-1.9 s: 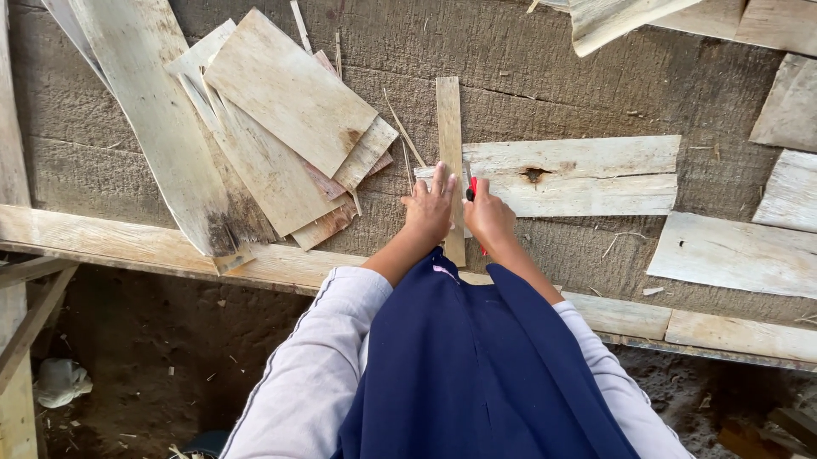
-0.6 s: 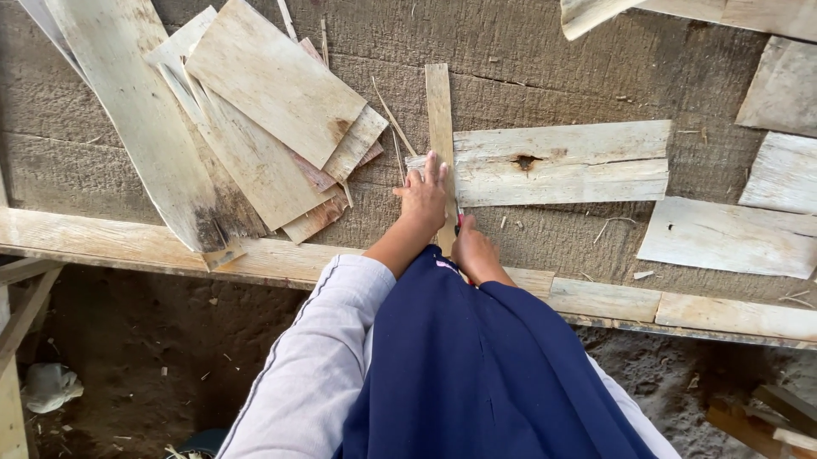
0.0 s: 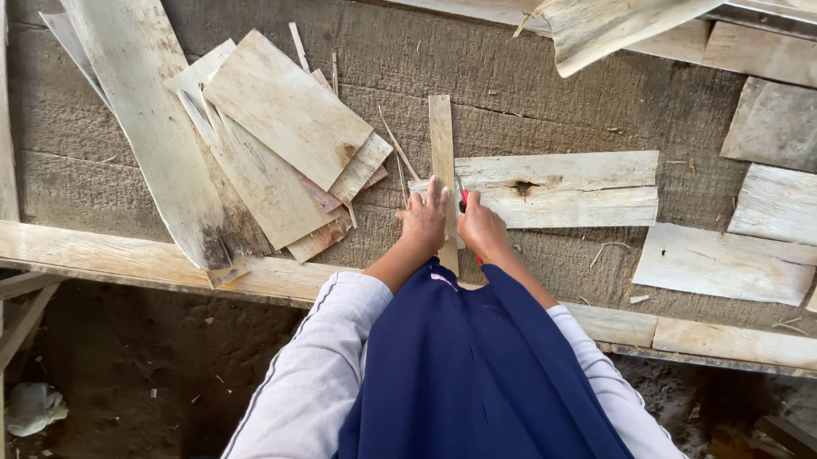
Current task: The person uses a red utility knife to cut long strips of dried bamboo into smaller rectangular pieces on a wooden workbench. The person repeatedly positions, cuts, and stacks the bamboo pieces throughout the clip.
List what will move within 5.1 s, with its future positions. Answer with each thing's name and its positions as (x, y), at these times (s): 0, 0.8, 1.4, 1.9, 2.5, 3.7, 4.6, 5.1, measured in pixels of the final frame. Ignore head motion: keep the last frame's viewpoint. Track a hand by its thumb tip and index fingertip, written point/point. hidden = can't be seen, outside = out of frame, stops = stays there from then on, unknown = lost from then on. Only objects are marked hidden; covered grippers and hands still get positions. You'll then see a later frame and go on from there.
red utility knife: (463, 200) (461, 227) (464, 234) (459, 235) (479, 214) (502, 221) (555, 220) (538, 262)
wooden straightedge slat: (443, 176) (444, 177) (444, 179) (455, 163) (520, 149) (504, 156) (404, 151) (418, 160)
pale sheet with dark knot: (551, 190) (551, 190) (551, 190) (551, 190) (551, 190) (551, 190) (556, 191) (573, 227)
squarish ragged offcut: hidden hidden hidden (438, 209) (398, 186) stops
small white offcut: hidden hidden hidden (436, 246) (456, 241) (446, 234) (415, 235) (415, 235)
left hand: (444, 239)/(444, 192) (442, 241)/(444, 193) (426, 222)/(436, 184) (421, 202)/(424, 197) (446, 256)/(454, 220) (438, 232)/(444, 223) (453, 192)/(452, 189) (474, 201)/(471, 207)
right hand: (458, 215)/(469, 205) (458, 244)/(467, 235) (445, 244)/(464, 236) (453, 245)/(460, 238) (476, 225)/(479, 213) (484, 235)/(506, 224) (541, 224)/(544, 219) (528, 255)/(529, 256)

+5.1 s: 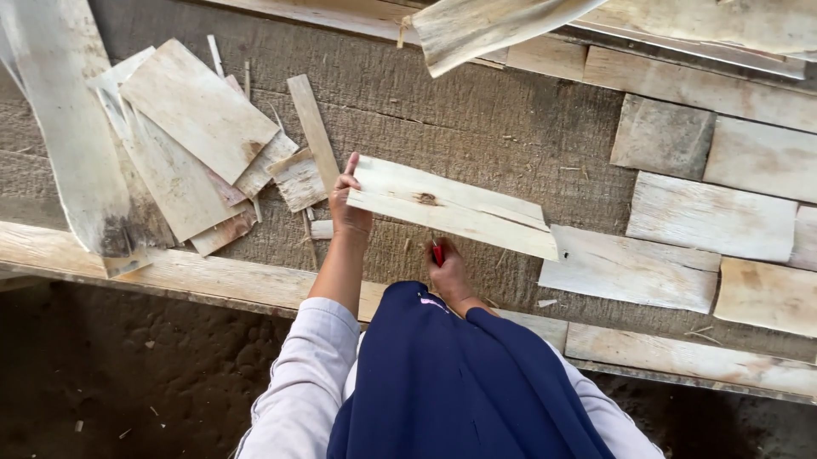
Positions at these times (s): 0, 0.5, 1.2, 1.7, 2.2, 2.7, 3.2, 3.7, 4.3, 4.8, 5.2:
red utility knife: (438, 254) (427, 268) (565, 217) (618, 197) (585, 177) (580, 164) (571, 165) (569, 168) (511, 82) (504, 82) (501, 88)
pale sheet with dark knot: (451, 208) (444, 195) (489, 160) (531, 164) (508, 140) (517, 112) (516, 104) (522, 98) (513, 108) stops
left hand: (364, 186)/(358, 190) (358, 188)/(354, 173) (382, 182)/(372, 168) (407, 161)/(423, 148) (418, 133)/(415, 136) (423, 105)/(416, 95) (415, 105)/(398, 96) (450, 112)/(441, 87) (463, 108)/(459, 90) (464, 116)/(463, 125) (459, 119)/(458, 123)
right hand: (427, 247)/(430, 248) (415, 281)/(417, 275) (560, 190)/(561, 198) (610, 172)/(620, 180) (572, 180)/(587, 174) (561, 163)/(585, 159) (561, 165)/(574, 156) (559, 168)/(572, 160) (504, 91)/(511, 76) (500, 87)/(506, 85) (497, 93)/(504, 93)

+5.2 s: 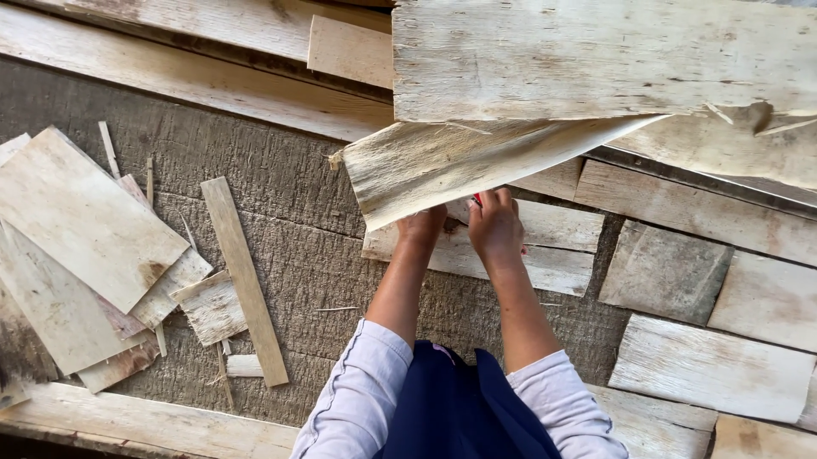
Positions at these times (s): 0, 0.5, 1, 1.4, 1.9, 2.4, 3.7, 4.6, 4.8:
red utility knife: (477, 199) (478, 198) (481, 198) (505, 224) (547, 194) (559, 151) (543, 278) (547, 278) (567, 276)
pale sheet with dark knot: (483, 240) (483, 240) (483, 240) (483, 240) (483, 240) (483, 240) (497, 232) (504, 228) (504, 227)
long curled sheet: (466, 162) (466, 162) (466, 162) (466, 162) (470, 152) (452, 100) (461, 101) stops
thin wood sliver: hidden hidden hidden (274, 284) (304, 282) stops
left hand: (429, 217)/(428, 218) (413, 213)/(412, 205) (393, 218)/(392, 201) (321, 244)/(323, 216) (404, 206)/(432, 211) (418, 128)/(430, 122) (409, 238)/(386, 211) (415, 233)/(394, 205) (413, 231)/(394, 204)
right hand: (471, 206)/(480, 204) (470, 203)/(482, 201) (470, 202)/(482, 198) (505, 208)/(505, 209) (532, 175)/(558, 171) (540, 143)/(553, 133) (536, 287)/(549, 276) (541, 286)/(554, 274) (562, 283)/(570, 274)

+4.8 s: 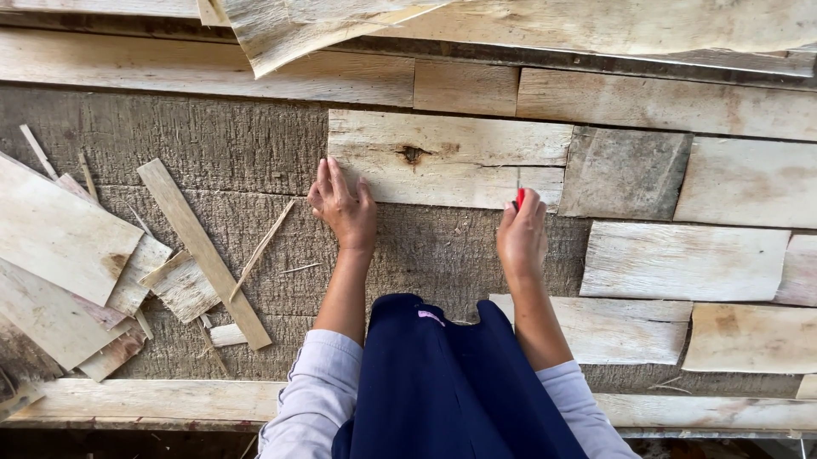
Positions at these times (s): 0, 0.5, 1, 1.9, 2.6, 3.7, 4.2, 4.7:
red utility knife: (520, 199) (525, 185) (524, 184) (525, 184) (526, 182) (521, 193) (501, 190) (468, 231)
left hand: (359, 181)/(331, 157) (361, 180)/(332, 157) (357, 180)/(330, 156) (359, 178)/(332, 155) (422, 178)/(405, 147) (439, 188)/(408, 146) (440, 187)/(408, 145) (375, 237)/(350, 206)
right hand: (515, 207)/(523, 196) (519, 191)/(530, 180) (517, 189)/(530, 177) (519, 187)/(531, 174) (517, 187)/(531, 174) (512, 198)/(521, 186) (495, 201)/(506, 185) (454, 243)/(469, 225)

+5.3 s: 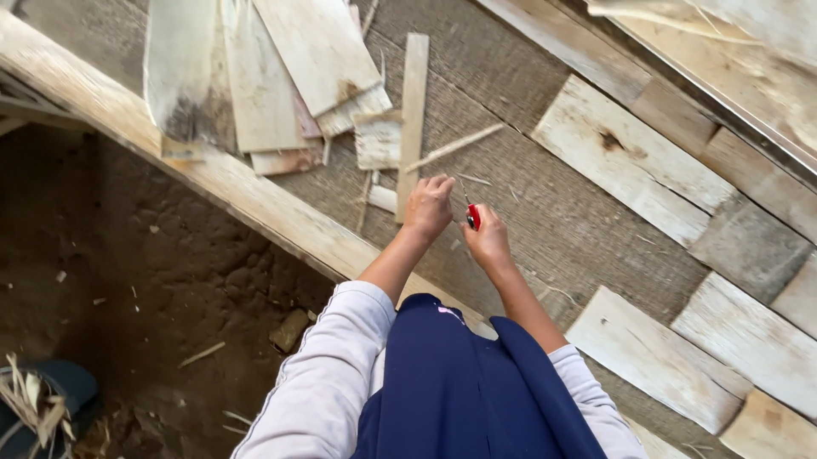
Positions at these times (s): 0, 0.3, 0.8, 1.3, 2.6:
red utility knife: (472, 215) (407, 154) (377, 76) (359, 64) (614, 239)
wide cream sheet with brown spot: (317, 45) (317, 45) (307, 31) (298, 28) (570, 170)
left hand: (446, 196)/(454, 183) (365, 141)/(369, 129) (352, 130)/(354, 119) (353, 132)/(355, 117) (474, 173)/(478, 158)
right hand: (461, 225)/(470, 215) (392, 161)/(403, 147) (350, 93)/(379, 78) (334, 89)/(364, 72) (604, 235)/(624, 238)

